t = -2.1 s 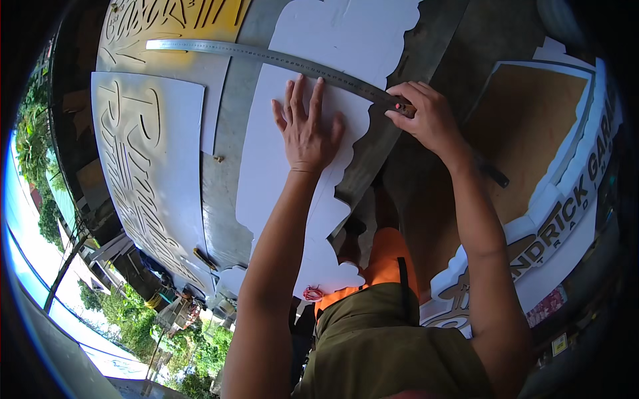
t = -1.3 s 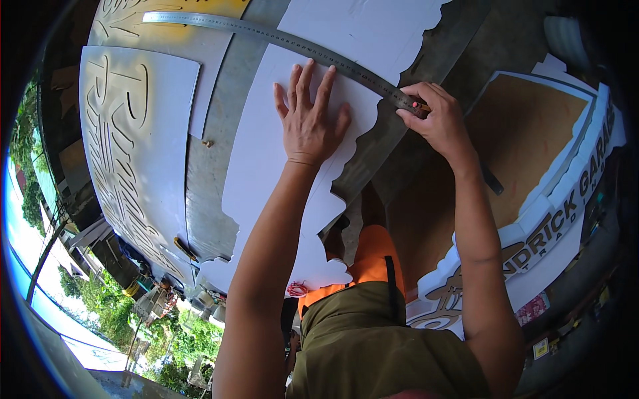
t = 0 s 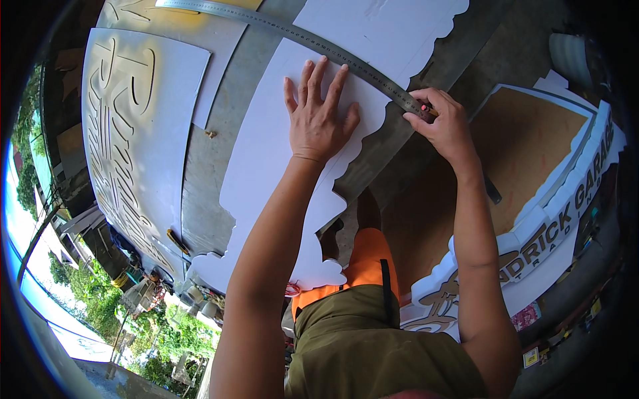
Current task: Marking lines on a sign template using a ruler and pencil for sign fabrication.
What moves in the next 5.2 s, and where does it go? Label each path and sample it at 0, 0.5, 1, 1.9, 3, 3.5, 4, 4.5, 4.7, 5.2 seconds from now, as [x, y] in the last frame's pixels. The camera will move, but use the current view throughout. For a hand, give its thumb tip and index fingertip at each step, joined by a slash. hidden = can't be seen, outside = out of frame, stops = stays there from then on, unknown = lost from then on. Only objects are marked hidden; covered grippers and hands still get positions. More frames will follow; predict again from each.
long steel ruler: [337, 54] [337, 53] [336, 53] [328, 49] hidden hidden hidden hidden [324, 45] [329, 47]
yellow pencil: [429, 111] [430, 111] [431, 111] [421, 77] [402, 61] [403, 65] [400, 65] [463, 89] [454, 93] [441, 96]
right hand: [411, 114]/[415, 95] [411, 114]/[413, 94] [411, 114]/[413, 95] [399, 69]/[397, 66] [380, 61]/[385, 59] [380, 65]/[385, 63] [380, 65]/[384, 62] [448, 82]/[437, 81] [447, 92]/[438, 86] [443, 100]/[434, 88]

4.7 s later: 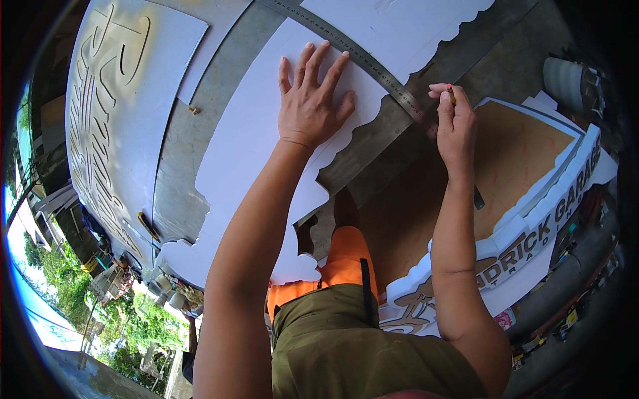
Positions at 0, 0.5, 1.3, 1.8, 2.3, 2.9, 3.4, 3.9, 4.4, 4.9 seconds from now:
long steel ruler: [327, 31] [333, 34] [332, 34] [331, 33] [331, 32] [333, 42] [189, 247] [192, 248] [202, 247] [208, 250]
yellow pencil: [451, 96] [437, 97] [423, 84] [418, 88] [417, 88] [414, 94] [295, 288] [261, 282] [264, 287] [267, 283]
right hand: [445, 94]/[435, 87] [438, 101]/[431, 89] [417, 87]/[416, 84] [409, 91]/[415, 90] [409, 88]/[414, 89] [407, 96]/[412, 93] [282, 291]/[288, 277] [259, 285]/[260, 279] [264, 290]/[260, 280] [265, 286]/[263, 277]

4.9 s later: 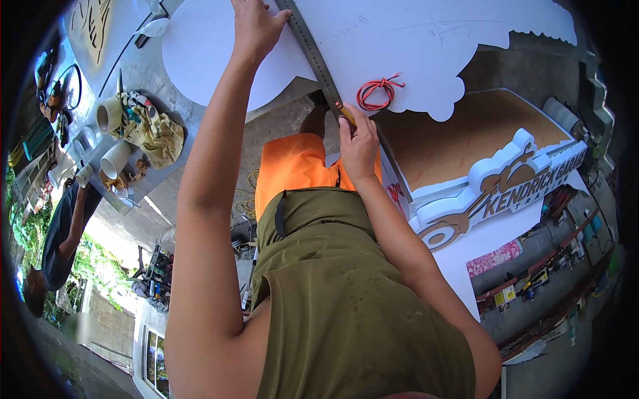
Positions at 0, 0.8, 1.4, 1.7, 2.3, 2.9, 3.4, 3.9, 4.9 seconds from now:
yellow pencil: [348, 115] [345, 116] [347, 117] [347, 116] [347, 116] [355, 118] [390, 91] [353, 48] [341, 39]
left hand: [291, 14]/outside [305, 42]/[292, 4] [305, 39]/[291, 1] [305, 39]/[291, 0] [304, 40]/[291, 1] [308, 39]/outside [309, 41]/[294, 1] [311, 49]/[296, 1] [306, 50]/[293, 1]
right hand: [341, 121]/[347, 104] [340, 127]/[348, 104] [340, 127]/[347, 103] [340, 127]/[347, 103] [340, 126]/[347, 102] [345, 126]/[359, 102] [377, 90]/[368, 88] [334, 40]/[337, 36] [323, 33]/[327, 32]

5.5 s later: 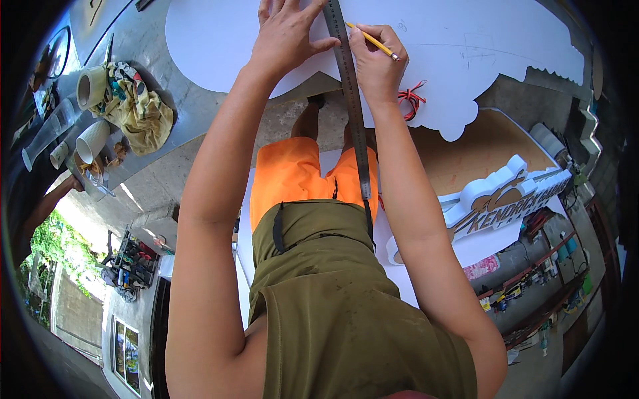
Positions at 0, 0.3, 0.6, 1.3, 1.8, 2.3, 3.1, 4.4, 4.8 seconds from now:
long steel ruler: [334, 20] [336, 21] [334, 21] [335, 22] [337, 21] [327, 8] outside [520, 293] [497, 324]
yellow pencil: [372, 40] [374, 42] [373, 42] [371, 41] [374, 43] [370, 44] [359, 127] [382, 218] [370, 216]

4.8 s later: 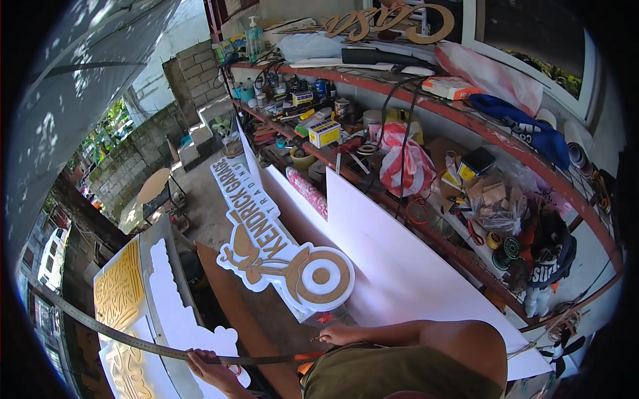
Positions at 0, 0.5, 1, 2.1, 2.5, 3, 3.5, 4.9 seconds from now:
long steel ruler: [182, 355] [175, 345] [185, 372] [158, 320] [157, 290] [170, 288] stops
yellow pencil: [318, 339] [315, 332] hidden [200, 288] [176, 268] [188, 268] [191, 267] [192, 264]
left hand: [186, 353]/[193, 352] [182, 344]/[190, 341] [181, 365]/[183, 362] [141, 330]/[138, 330] [138, 308]/[136, 308] [154, 301]/[153, 305] [158, 301]/[155, 309] [159, 298]/[155, 307]
right hand: [322, 340]/[322, 341] [320, 335]/[321, 336] [301, 342]/[298, 341] [197, 295]/[198, 291] [175, 270]/[177, 268] [187, 271]/[189, 269] [190, 270]/[191, 270] [192, 267]/[189, 267]

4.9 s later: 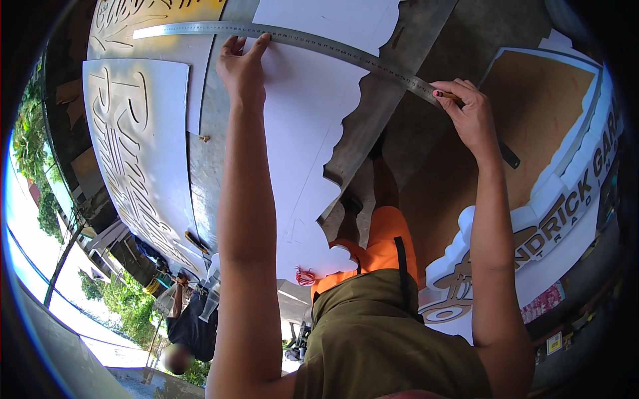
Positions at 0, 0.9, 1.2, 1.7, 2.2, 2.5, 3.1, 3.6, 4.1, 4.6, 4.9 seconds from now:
long steel ruler: [326, 46] [324, 48] [323, 46] [323, 47] [320, 44] [314, 40] [310, 39] stops
yellow pencil: [448, 96] [450, 99] [450, 98] [459, 90] [409, 41] [370, 31] [369, 32] [369, 32] [369, 30] [366, 31] [403, 24]
right hand: [441, 96]/[435, 84] [442, 101]/[435, 87] [441, 99]/[435, 87] [447, 89]/[443, 81] [392, 34]/[379, 39] [350, 34]/[347, 31] [348, 33]/[353, 35] [349, 32]/[353, 35] [349, 31]/[352, 33] [346, 32]/[351, 33] [380, 19]/[385, 18]

